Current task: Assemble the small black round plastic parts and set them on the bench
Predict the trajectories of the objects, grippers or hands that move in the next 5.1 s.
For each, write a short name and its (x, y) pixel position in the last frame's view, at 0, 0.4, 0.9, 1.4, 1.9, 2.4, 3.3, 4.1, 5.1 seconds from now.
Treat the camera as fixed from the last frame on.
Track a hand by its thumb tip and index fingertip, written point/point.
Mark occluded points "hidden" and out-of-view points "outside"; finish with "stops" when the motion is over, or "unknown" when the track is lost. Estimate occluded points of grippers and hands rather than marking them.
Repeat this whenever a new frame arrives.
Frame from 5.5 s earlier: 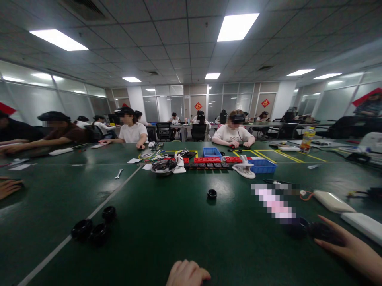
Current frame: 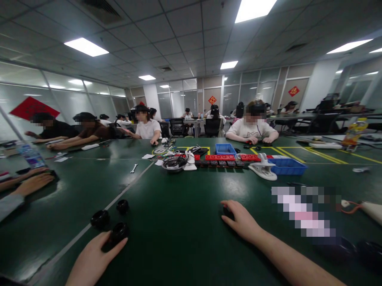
small black threaded plastic sleeve: (228, 211) (224, 201) (221, 192) (220, 193) (222, 192) (221, 193) (222, 196) stops
black plastic ring nut: (119, 232) (210, 201) (220, 191) (219, 192) (222, 193) (222, 195) (222, 196) stops
left hand: (126, 239)/(119, 238) (215, 210)/(208, 205) (224, 201)/(220, 182) (221, 198)/(221, 189) (224, 199)/(219, 190) (225, 201)/(221, 191) (224, 204)/(224, 192) (225, 202)/(221, 191) (226, 206)/(225, 195)
right hand: (225, 217)/(221, 205) (233, 193)/(230, 189) (229, 186)/(227, 182) (224, 201)/(221, 195) (221, 202)/(225, 196) (221, 205)/(222, 187) (227, 207)/(220, 199) (223, 205)/(227, 200) (226, 210)/(223, 201)

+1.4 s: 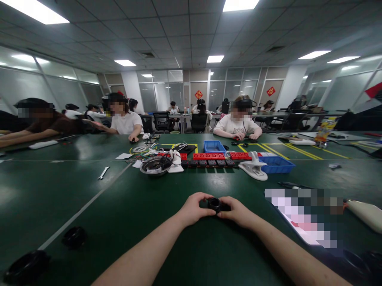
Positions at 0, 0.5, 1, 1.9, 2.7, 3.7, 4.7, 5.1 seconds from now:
small black threaded plastic sleeve: (214, 204) (215, 203) (215, 205) (216, 210) (216, 207) (217, 212) stops
black plastic ring nut: (213, 206) (216, 206) (216, 209) (218, 213) (217, 211) (219, 216) stops
left hand: (215, 213)/(214, 199) (218, 214)/(212, 201) (220, 217)/(214, 202) (220, 223)/(218, 205) (220, 217)/(214, 202) (223, 226)/(220, 209) (222, 226)/(218, 207) (225, 226)/(217, 209)
right hand: (219, 215)/(214, 207) (214, 215)/(218, 207) (215, 220)/(215, 195) (223, 226)/(214, 214) (216, 220)/(221, 213) (221, 228)/(217, 215) (222, 228)/(216, 215) unknown

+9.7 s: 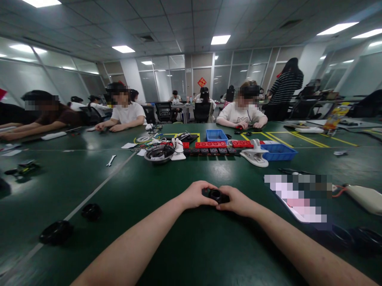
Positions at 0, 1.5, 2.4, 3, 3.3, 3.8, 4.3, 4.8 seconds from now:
small black threaded plastic sleeve: (215, 194) (215, 191) (216, 193) (217, 193) (216, 194) (216, 192) (212, 186) (211, 192)
black plastic ring nut: (215, 196) (215, 194) (217, 195) (218, 195) (217, 195) (217, 194) (212, 189) (212, 195)
left hand: (217, 205)/(219, 191) (221, 201)/(213, 190) (218, 204)/(218, 188) (219, 204)/(217, 190) (219, 205)/(218, 190) (221, 203)/(217, 189) (217, 194)/(211, 185) (214, 204)/(213, 187)
right hand: (218, 208)/(217, 200) (213, 202)/(220, 197) (219, 208)/(214, 196) (219, 207)/(215, 197) (218, 207)/(213, 197) (216, 206)/(216, 195) (215, 192)/(219, 191) (217, 207)/(211, 186)

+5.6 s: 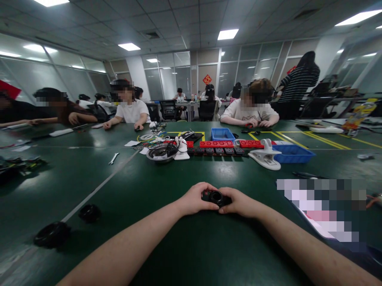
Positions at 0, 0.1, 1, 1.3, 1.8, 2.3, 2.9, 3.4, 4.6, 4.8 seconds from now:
right hand: (221, 213)/(214, 201) (221, 213)/(215, 202) (213, 204)/(221, 199) (214, 211)/(214, 192) (221, 219)/(216, 205) (221, 219)/(216, 206) (221, 218)/(217, 204) (213, 206)/(220, 198) (219, 214)/(215, 204) (219, 215)/(215, 202)

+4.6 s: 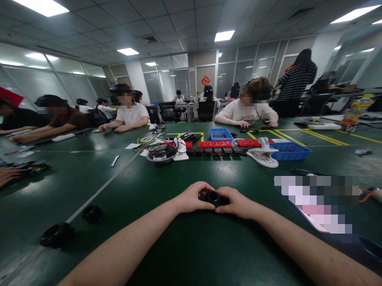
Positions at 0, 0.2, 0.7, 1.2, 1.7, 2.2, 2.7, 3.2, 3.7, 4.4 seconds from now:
left hand: (214, 208)/(215, 193) (215, 208)/(216, 192) (214, 208)/(215, 192) (218, 207)/(213, 192) (217, 200)/(212, 189) (217, 208)/(215, 192) (217, 208)/(215, 192) (217, 208)/(216, 192) (220, 208)/(214, 194) (218, 205)/(213, 192)
right hand: (217, 211)/(213, 201) (217, 211)/(212, 200) (216, 210)/(214, 202) (214, 209)/(218, 201) (211, 203)/(219, 197) (217, 212)/(214, 200) (217, 211)/(215, 200) (217, 211)/(216, 200) (216, 211)/(220, 201) (216, 212)/(214, 192)

